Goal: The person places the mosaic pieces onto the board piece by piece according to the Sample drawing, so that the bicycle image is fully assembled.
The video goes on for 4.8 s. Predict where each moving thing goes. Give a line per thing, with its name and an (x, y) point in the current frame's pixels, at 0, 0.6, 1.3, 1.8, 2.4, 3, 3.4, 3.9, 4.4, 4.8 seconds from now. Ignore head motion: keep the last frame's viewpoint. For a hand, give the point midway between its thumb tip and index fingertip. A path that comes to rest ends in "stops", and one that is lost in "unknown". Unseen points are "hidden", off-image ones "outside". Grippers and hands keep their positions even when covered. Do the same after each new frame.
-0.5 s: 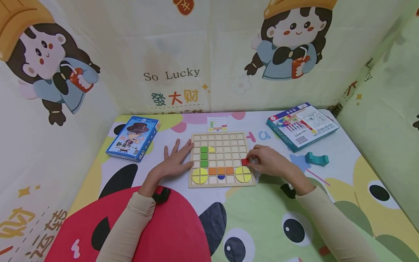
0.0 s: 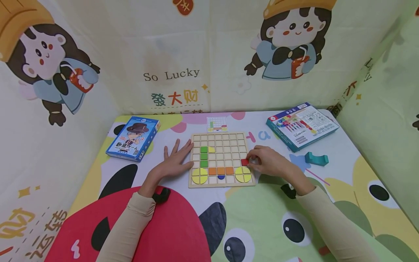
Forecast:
right hand: (248, 165) (249, 164) (258, 156) (258, 158) (258, 156) (257, 158) (258, 158) (259, 158) (259, 158) (253, 160)

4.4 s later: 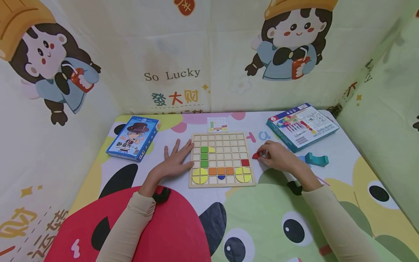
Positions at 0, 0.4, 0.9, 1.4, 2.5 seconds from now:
red triangular mosaic tile: (256, 156) (250, 158) (241, 162) (238, 162) hidden
right hand: (259, 158) (253, 160) (244, 164) (241, 165) unknown

